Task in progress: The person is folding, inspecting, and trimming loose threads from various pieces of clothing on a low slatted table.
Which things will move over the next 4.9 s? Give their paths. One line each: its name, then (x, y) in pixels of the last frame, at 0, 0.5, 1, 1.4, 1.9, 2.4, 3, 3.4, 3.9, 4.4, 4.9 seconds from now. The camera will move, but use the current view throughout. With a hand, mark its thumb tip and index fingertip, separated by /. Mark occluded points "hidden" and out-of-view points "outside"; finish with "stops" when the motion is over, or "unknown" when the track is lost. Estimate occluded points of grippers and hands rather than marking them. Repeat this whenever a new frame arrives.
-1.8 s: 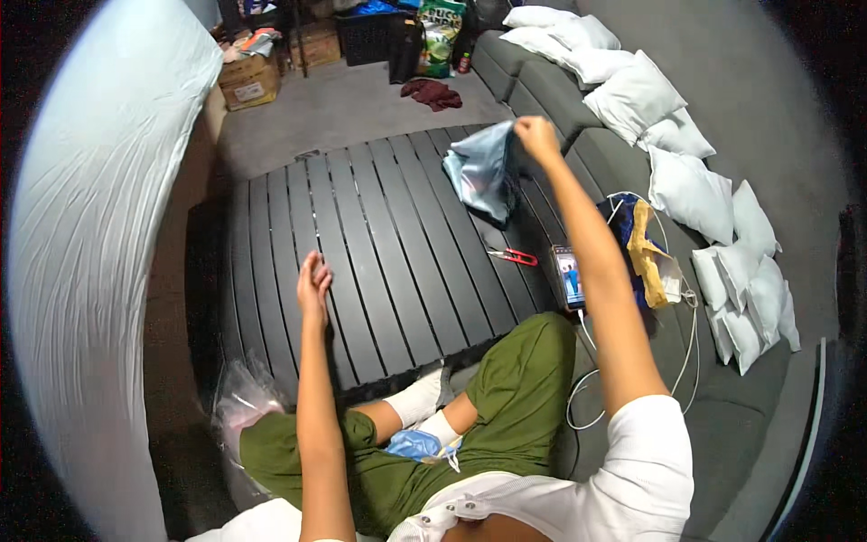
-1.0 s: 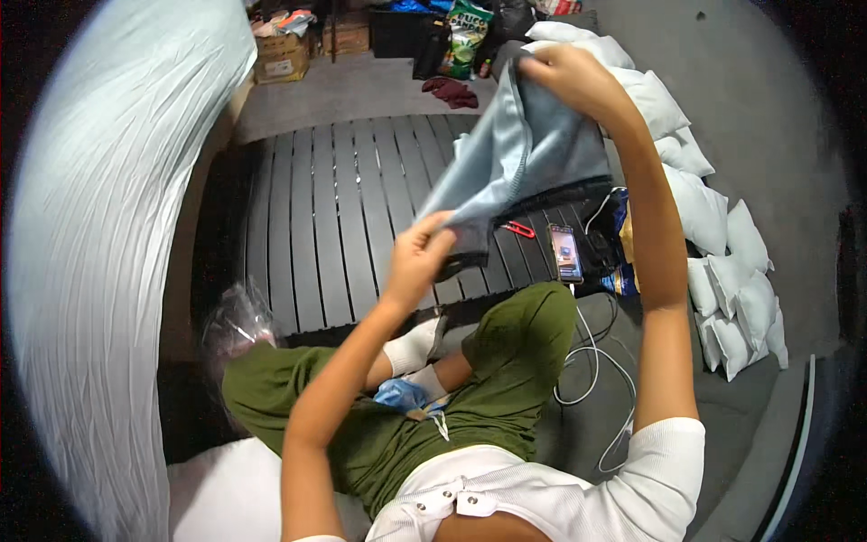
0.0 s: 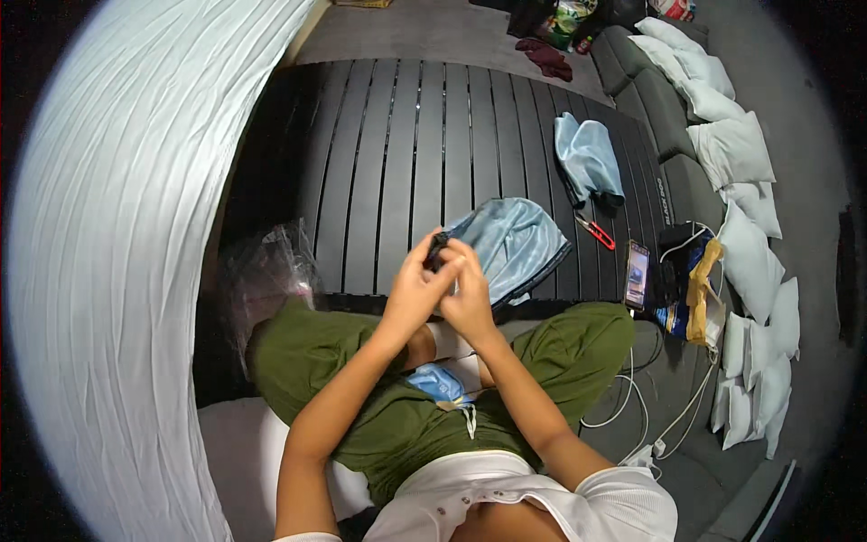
arm sleeve, camouflage outside and light blue inside: (508, 247) (489, 254) (493, 258) (486, 269) stops
red thread snips: (596, 232) (596, 232) (581, 226) (585, 230) (543, 245) (531, 248) stops
left hand: (458, 263)/(439, 233) (424, 243)/(442, 255) (419, 243)/(415, 236) (404, 240)/(395, 223) (407, 264)/(402, 245) (416, 264)/(419, 250) stops
right hand: (436, 270)/(441, 254) (575, 228)/(590, 208) (576, 231)/(590, 226) (580, 227)/(590, 226) (537, 247)/(544, 239) (531, 248)/(532, 243) (526, 250)/(528, 246) stops

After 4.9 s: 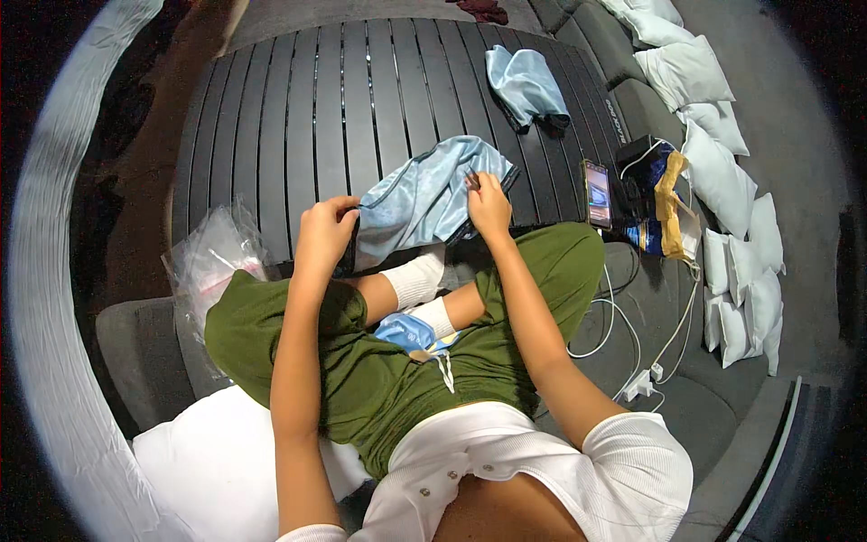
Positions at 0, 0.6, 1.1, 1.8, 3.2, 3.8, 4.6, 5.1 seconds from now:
arm sleeve, camouflage outside and light blue inside: (423, 198) (431, 196) (442, 185) (438, 192) (448, 193) (442, 195) (423, 206) (408, 216)
red thread snips: (473, 182) (484, 183) (452, 229) (420, 274) (407, 283) (402, 313) (457, 264) hidden
left hand: (357, 210)/(354, 200) (370, 211)/(370, 192) (391, 242)/(375, 192) (389, 254)/(361, 189) (374, 242)/(391, 215) (369, 235)/(369, 212) (395, 268)/(364, 197) (346, 240)/(315, 175)
right hand: (473, 186)/(476, 180) (481, 182)/(479, 178) (426, 241)/(425, 226) (409, 276)/(390, 245) (400, 288)/(405, 215) (405, 310)/(382, 262) (432, 255)/(427, 227) (486, 174)/(502, 177)

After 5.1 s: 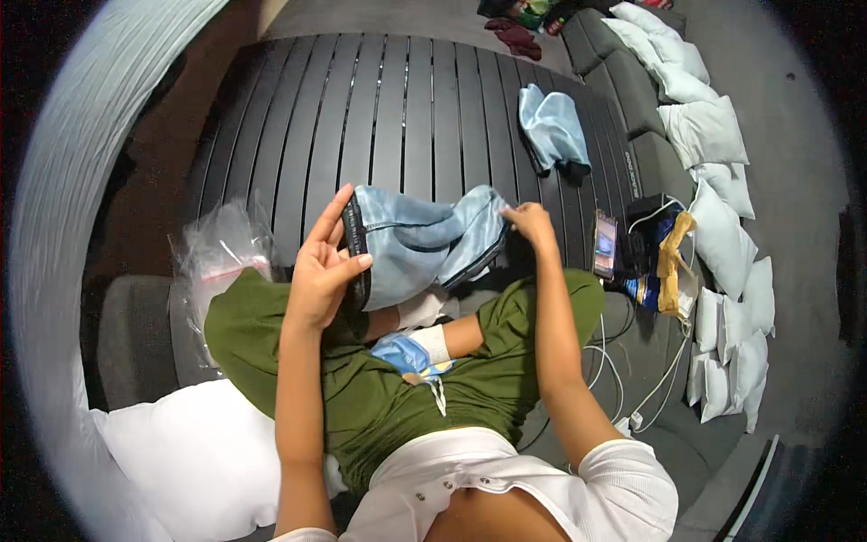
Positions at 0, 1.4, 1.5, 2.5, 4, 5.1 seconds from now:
arm sleeve, camouflage outside and light blue inside: (427, 241) (419, 190) (423, 189) (373, 283) (309, 412) (313, 413)
red thread snips: hidden (542, 209) (544, 214) hidden (384, 391) (443, 358)
left hand: (372, 259)/(348, 187) (316, 185)/(317, 170) (316, 178)/(318, 167) (227, 356)/(169, 274) (229, 374)/(236, 324) (285, 365)/(290, 388)
right hand: (505, 210)/(519, 215) (524, 219)/(538, 219) (525, 217)/(538, 222) (610, 207)/(595, 213) (382, 376)/(384, 384) (443, 398)/(434, 378)

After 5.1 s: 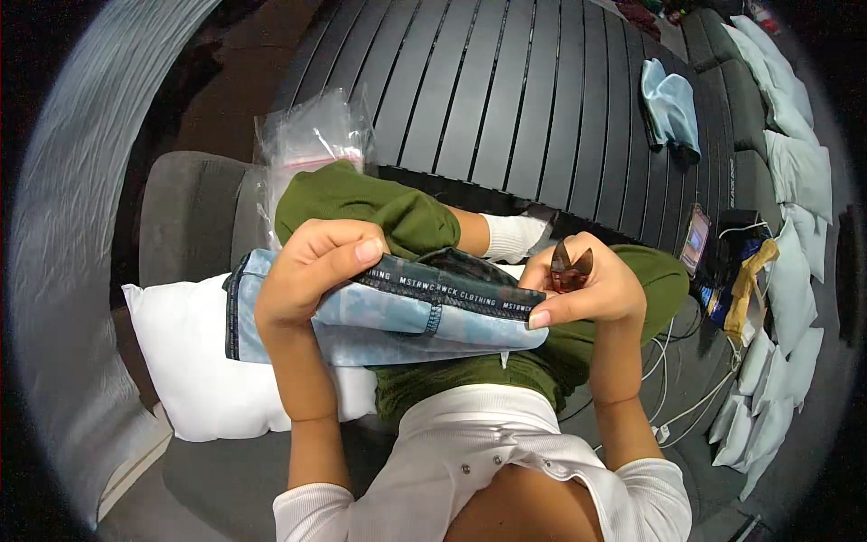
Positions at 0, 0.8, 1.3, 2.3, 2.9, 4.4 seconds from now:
arm sleeve, camouflage outside and light blue inside: (386, 312) (380, 293) (487, 255) (533, 152) (558, 136) (526, 124)
red thread snips: (569, 272) (617, 184) (641, 203) stops
left hand: (372, 246)/(366, 278) (393, 286)/(403, 259) (606, 346)/(652, 329) (517, 55)/(515, 39) outside/(375, 15) (422, 56)/(425, 75)
right hand: (534, 330)/(528, 306) (612, 186)/(629, 175) (510, 278)/(505, 258) (525, 137)/(527, 100) (741, 202)/(725, 187) (625, 178)/(620, 161)

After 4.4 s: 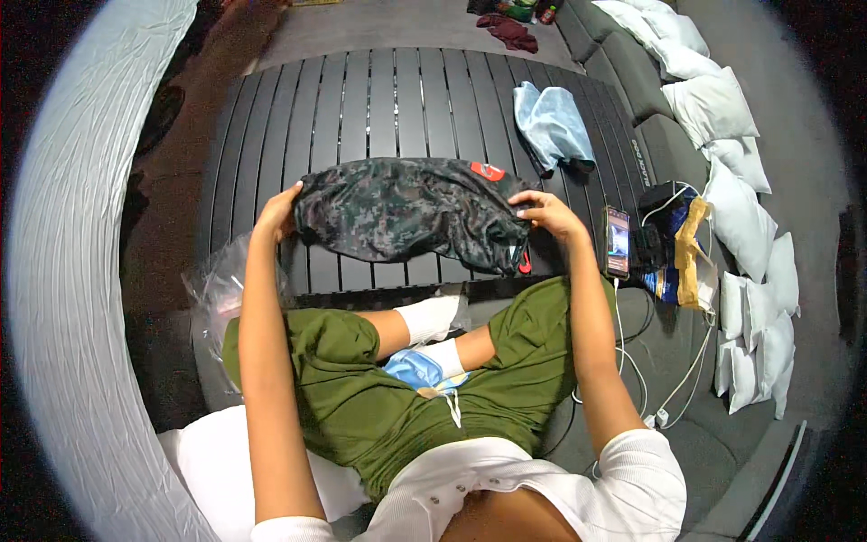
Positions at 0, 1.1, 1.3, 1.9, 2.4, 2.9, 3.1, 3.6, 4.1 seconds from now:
arm sleeve, camouflage outside and light blue inside: (410, 210) (382, 302) (395, 289) (399, 263) (426, 259) (441, 251) (440, 250) (439, 256) (436, 258)
red thread snips: (524, 262) (524, 262) (524, 262) (524, 262) (524, 262) (521, 253) (520, 250) (518, 245) (535, 259)
left hand: (302, 178)/(311, 193) (359, 365)/(320, 294) (393, 337)/(365, 270) (381, 244)/(352, 196) (377, 212)/(376, 206) (356, 240)/(353, 239) (352, 243)/(349, 244) stops
right hand: (520, 219)/(512, 205) (520, 164)/(522, 149) (403, 243)/(390, 233) (395, 193)/(387, 188) (378, 200)/(372, 195) (511, 255)/(524, 232) (512, 251)/(525, 230) (516, 248)/(526, 236) (529, 265)/(545, 245)

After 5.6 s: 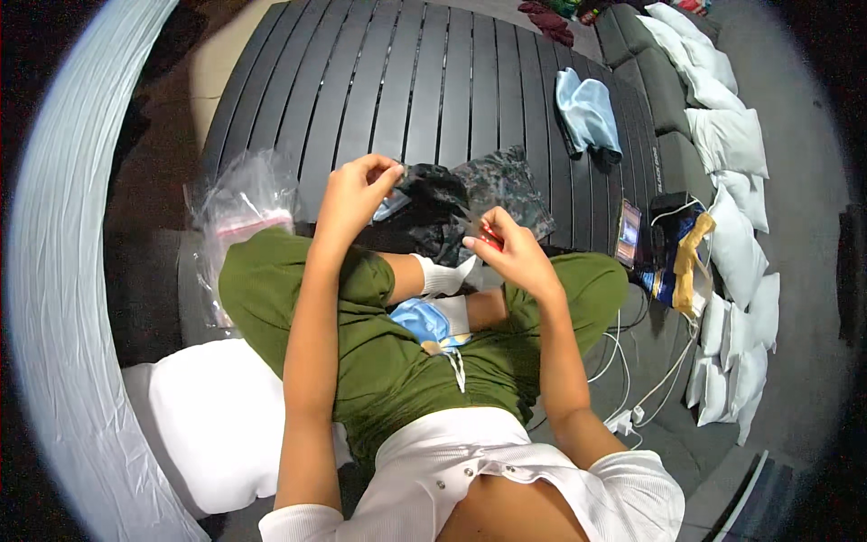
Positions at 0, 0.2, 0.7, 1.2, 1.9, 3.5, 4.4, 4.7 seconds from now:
arm sleeve, camouflage outside and light blue inside: (461, 201) (465, 189) (475, 181) (479, 177) (467, 185) (486, 198) (516, 211) (507, 216)
red thread snips: (484, 234) (453, 206) (435, 193) (434, 195) (441, 203) (533, 258) (565, 287) (577, 256)
left hand: (398, 168)/(393, 171) (400, 168)/(397, 174) (412, 174)/(406, 174) (419, 184)/(414, 180) (408, 168)/(402, 164) (427, 216)/(420, 206) (461, 281)/(453, 243) (443, 280)/(440, 259)
right hand: (470, 241)/(489, 231) (452, 218)/(471, 208) (432, 208)/(460, 209) (434, 206)/(460, 209) (445, 211)/(469, 214) (481, 252)/(516, 259) (492, 263)/(533, 281) (525, 252)/(541, 258)

